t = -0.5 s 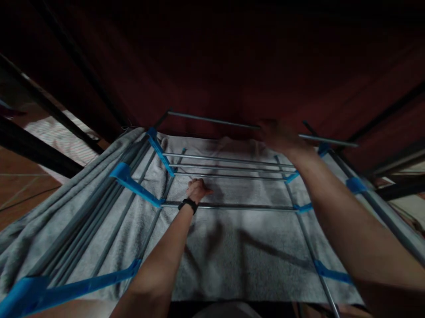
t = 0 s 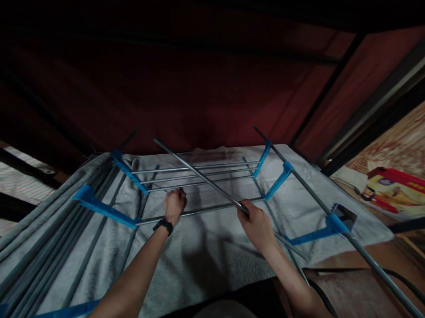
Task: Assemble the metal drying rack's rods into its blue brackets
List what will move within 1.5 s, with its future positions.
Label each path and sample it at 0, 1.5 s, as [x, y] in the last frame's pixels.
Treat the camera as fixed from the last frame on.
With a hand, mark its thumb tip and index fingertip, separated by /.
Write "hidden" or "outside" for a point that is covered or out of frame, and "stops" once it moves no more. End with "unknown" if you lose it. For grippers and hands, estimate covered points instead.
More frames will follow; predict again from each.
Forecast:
long metal rod: [226, 196] [219, 186]
left hand: [186, 195]/[184, 196] [122, 157]/[119, 154]
right hand: [241, 210]/[236, 209] [209, 187]/[205, 182]

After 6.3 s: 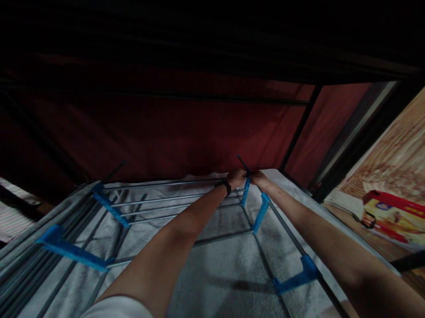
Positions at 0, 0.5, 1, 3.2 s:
long metal rod: [175, 183] [181, 183] [183, 186] [194, 183]
metal rack frame with blue brackets: hidden [187, 247] [190, 247] [196, 248]
left hand: [246, 181]/[248, 181] [244, 181]/[247, 182] [243, 182]/[247, 182] [120, 186]/[116, 188]

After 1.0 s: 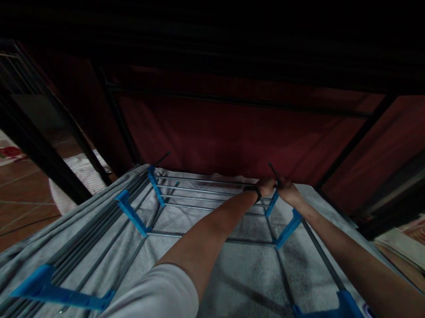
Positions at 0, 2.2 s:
long metal rod: [212, 181] [223, 181]
left hand: [272, 190]/[277, 191] [166, 171]/[163, 171]

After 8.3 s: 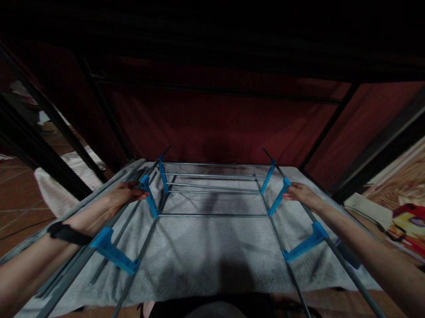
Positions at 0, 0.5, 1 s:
metal rack frame with blue brackets: [214, 216] [216, 208] [218, 205]
right hand: [283, 188]/[286, 188] [281, 181]/[286, 183] [280, 178]/[286, 182]

